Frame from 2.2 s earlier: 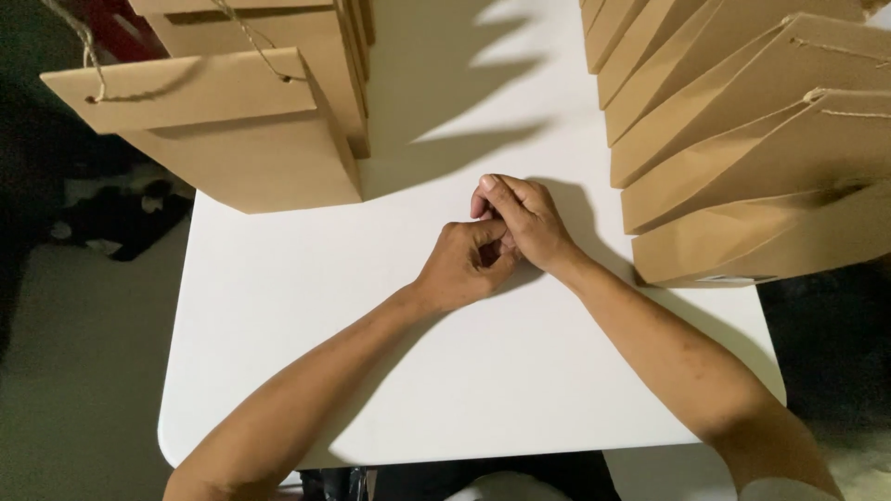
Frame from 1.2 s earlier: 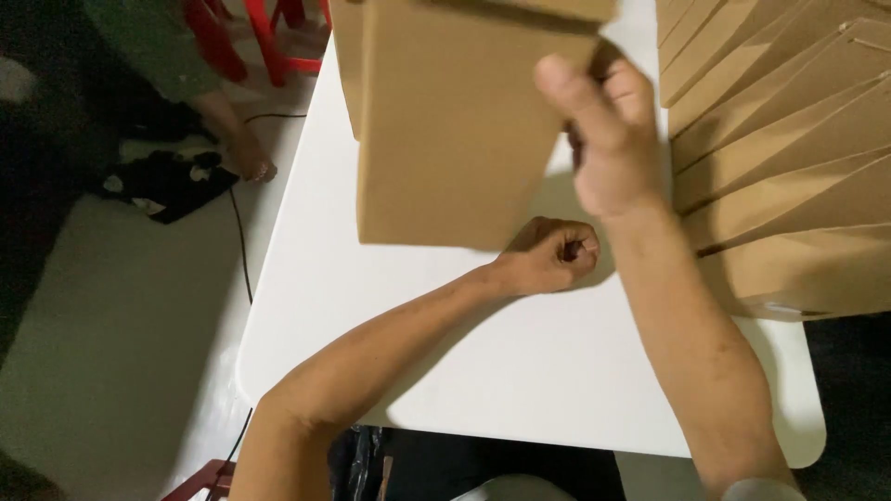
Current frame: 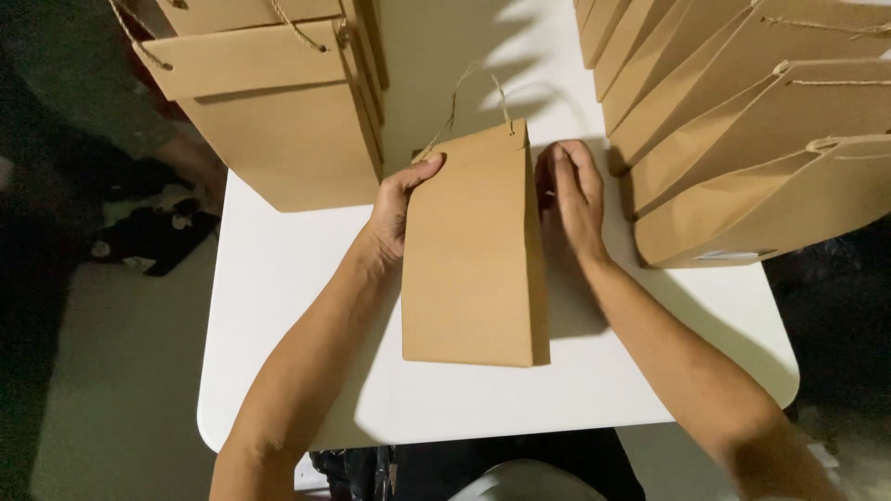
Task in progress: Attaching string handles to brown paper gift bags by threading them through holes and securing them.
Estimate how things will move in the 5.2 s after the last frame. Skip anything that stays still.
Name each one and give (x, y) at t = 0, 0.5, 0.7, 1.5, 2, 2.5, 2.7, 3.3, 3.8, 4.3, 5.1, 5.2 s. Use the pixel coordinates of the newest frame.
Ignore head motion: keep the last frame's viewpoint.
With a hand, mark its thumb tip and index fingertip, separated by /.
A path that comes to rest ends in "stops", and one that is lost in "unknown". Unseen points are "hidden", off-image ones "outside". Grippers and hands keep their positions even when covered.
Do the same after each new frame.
brown paper gift bag with twine handle: (473, 250) (489, 291) (539, 304) (498, 358) (501, 355) (502, 334) (518, 292) (522, 293) (528, 301) (518, 306) (532, 319) (537, 318)
brown paper gift bag with window: (773, 206) (773, 206) (773, 206) (774, 174) (733, 69) (711, 56) stops
left hand: (448, 157)/(469, 166) (469, 194)/(476, 200) (489, 219)/(493, 218) (498, 247)/(464, 260) (500, 245)/(456, 254) (492, 223)/(483, 240) (476, 200)/(481, 203) (489, 205)/(494, 207) (497, 212)/(498, 215) (489, 212)/(494, 214) (505, 222)/(515, 226) (510, 223)/(520, 227)
right hand: (560, 151)/(549, 148) (563, 206)/(570, 182) (577, 193)/(577, 180) (689, 268)/(677, 251) (671, 172)/(661, 163) (641, 148)/(639, 135) (609, 187)/(602, 176) (586, 210)/(577, 179) (582, 202)/(578, 192) (632, 176)/(630, 177) (756, 149)/(756, 134) (765, 147)/(768, 131)

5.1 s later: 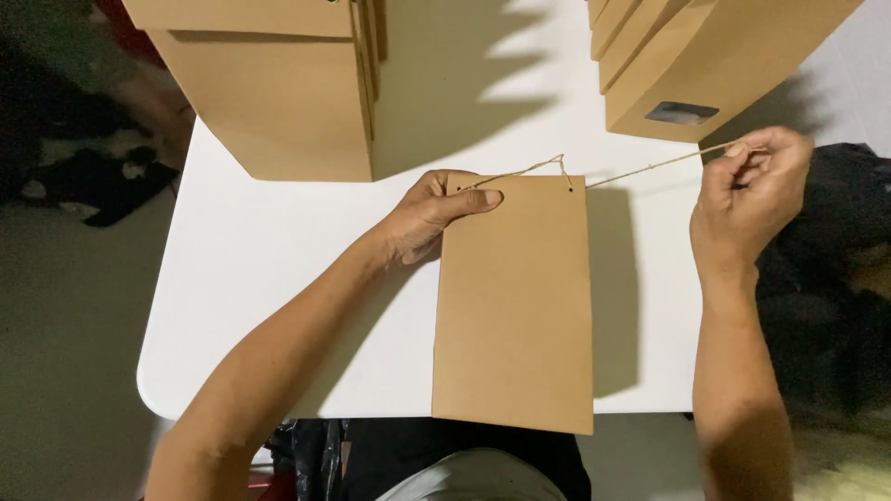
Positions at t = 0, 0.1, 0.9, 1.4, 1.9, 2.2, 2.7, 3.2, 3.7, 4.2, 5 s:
brown paper gift bag with twine handle: (514, 303) (519, 303) (469, 363) (467, 363) (465, 367) (465, 361) (465, 358) (475, 304) (485, 294) (501, 301) (410, 382)
left hand: (499, 201)/(507, 208) (504, 203)/(512, 209) (510, 269)/(501, 277) (508, 271)/(502, 277) (503, 270)/(497, 275) (512, 265)/(503, 270) (513, 259)/(503, 265) (483, 205)/(481, 215) (482, 196)/(477, 210) (488, 183)/(502, 195) (542, 321)/(488, 298)
right hand: (745, 160)/(748, 146) (755, 159)/(760, 144) (563, 237)/(553, 258) (576, 275)/(554, 260) (551, 243)/(543, 229) (588, 233)/(570, 236) (576, 261)/(564, 253) (569, 277)/(552, 281) (680, 182)/(666, 206) (730, 207)/(749, 239) (585, 100)/(546, 119)

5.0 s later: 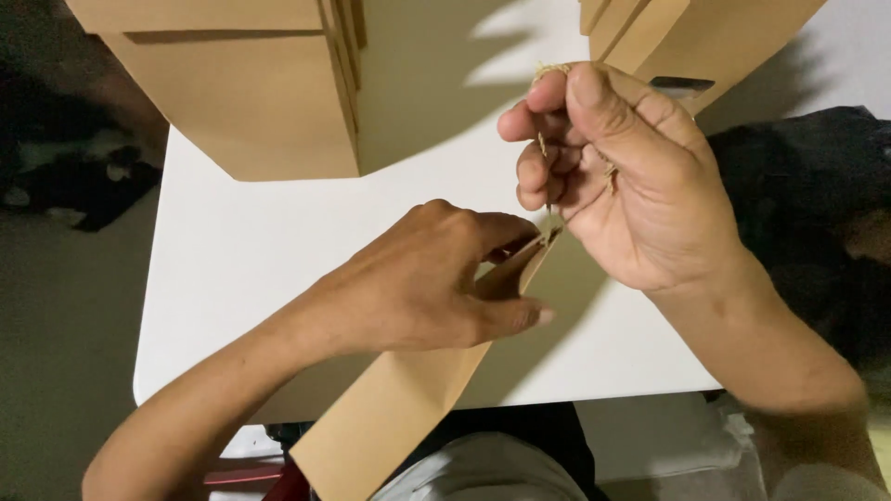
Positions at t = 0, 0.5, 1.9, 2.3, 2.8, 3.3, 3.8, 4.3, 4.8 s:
brown paper gift bag with twine handle: (411, 387) (476, 465) (509, 343) (498, 345) (503, 343) (488, 321) (493, 319) (790, 132) (733, 81)
left hand: (544, 317)/(487, 296) (569, 355)/(526, 384) (475, 228)/(477, 256) (467, 231)/(472, 253) (471, 231)/(476, 251) (455, 210)/(465, 229) (427, 203)/(448, 214) (474, 245)/(485, 251) (477, 262)/(484, 272)
right hand: (580, 85)/(538, 106) (523, 75)/(521, 106) (562, 253)/(551, 237) (538, 245)/(529, 249) (532, 249)/(530, 243) (541, 240)/(534, 215) (542, 354)/(534, 268) (767, 178)/(818, 130) (738, 132)/(770, 67)

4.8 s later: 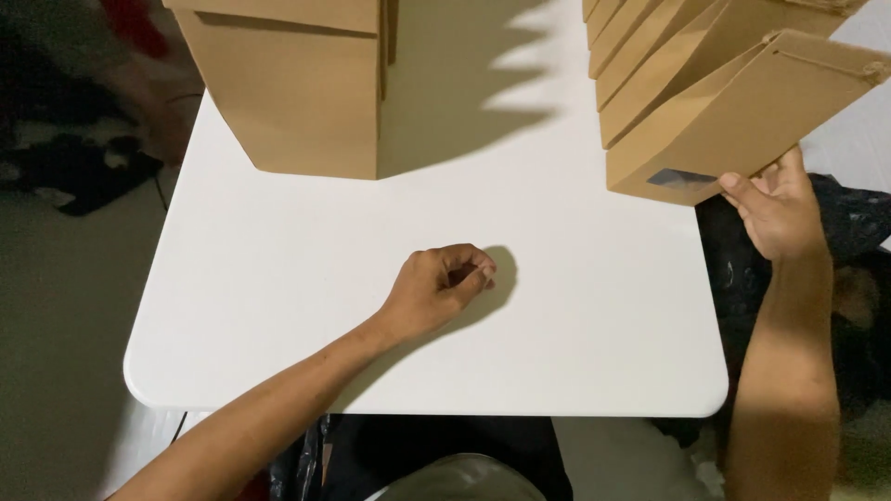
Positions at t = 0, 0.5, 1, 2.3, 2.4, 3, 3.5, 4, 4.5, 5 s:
brown paper gift bag with twine handle: (738, 125) (729, 106) (740, 114) (766, 123) stops
left hand: (484, 273)/(490, 283) (486, 275)/(490, 286) (490, 280)/(492, 286) (493, 421)/(500, 392) (492, 422)/(500, 396) (479, 416)/(495, 398) (519, 443)/(533, 428) (488, 436)/(492, 424) (481, 436)/(479, 425) (484, 419)/(476, 413)
right hand: (727, 180)/(758, 126) (706, 182)/(741, 126) (682, 197)/(714, 155) (675, 276)/(691, 245) (664, 315)/(679, 278) (623, 370)/(639, 323) (476, 430)/(471, 355) (646, 353)/(625, 314) (671, 343)/(645, 324) (658, 349)/(637, 330)

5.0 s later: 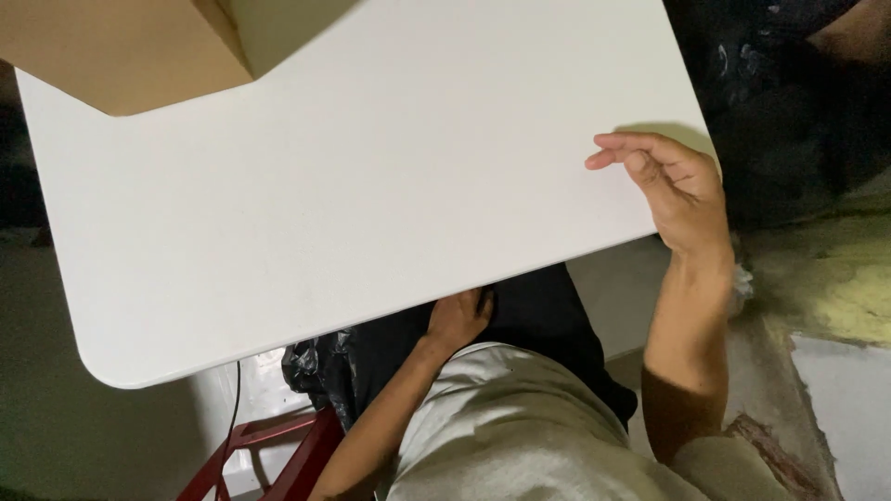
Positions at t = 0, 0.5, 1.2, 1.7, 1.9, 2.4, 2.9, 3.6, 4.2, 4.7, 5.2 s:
brown paper gift bag with twine handle: (118, 49) (118, 49) (118, 49) (118, 49) (118, 49) (154, 136) (395, 286) (430, 274) (429, 285) (430, 283) (403, 285)
left hand: (491, 296)/(482, 294) (490, 299)/(488, 276) (493, 302)/(487, 281) (326, 419)/(349, 362) outside outside (262, 201)/(236, 272) (348, 154)/(358, 180) (353, 185)/(365, 193) (359, 185)/(364, 200) (314, 180)/(328, 182)
right hand: (628, 155)/(603, 144) (607, 166)/(590, 148) (608, 168)/(592, 152) (612, 170)/(594, 154) (611, 168)/(592, 150) (609, 163)/(591, 148) (511, 231)/(487, 230) (526, 154)/(525, 121) (510, 164)/(515, 141) (534, 154)/(535, 143) (738, 109)/(738, 103)

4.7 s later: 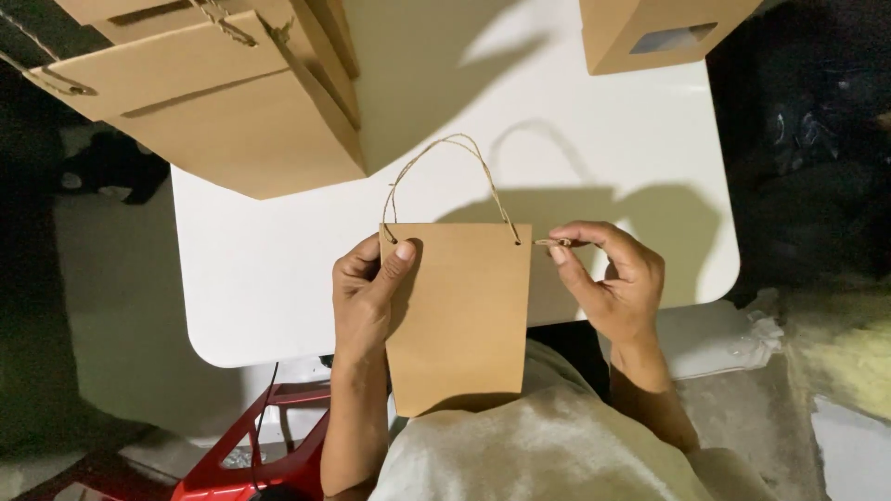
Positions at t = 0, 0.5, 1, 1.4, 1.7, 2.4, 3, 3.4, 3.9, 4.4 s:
brown paper gift bag with twine handle: (457, 315) (436, 316) (436, 305) (448, 322) (415, 414) (527, 368) (543, 397) (482, 302) (500, 316) (496, 317)
left hand: (412, 247)/(414, 259) (380, 249)/(390, 250) (390, 222)/(403, 225) (506, 226)/(498, 190) (589, 471)/(600, 363) (547, 352)/(556, 331) (530, 372)/(529, 372) (447, 220)/(443, 260) (465, 233)/(458, 272) (461, 229)/(457, 263)
right hand: (556, 246)/(558, 237) (736, 236)/(739, 228) (790, 266)/(792, 254) (819, 373)/(800, 378) (814, 362)/(796, 331) (858, 72)/(867, 68) (485, 136)/(489, 140) (622, 221)/(619, 222) (560, 251)/(563, 243) (551, 248)/(540, 250)

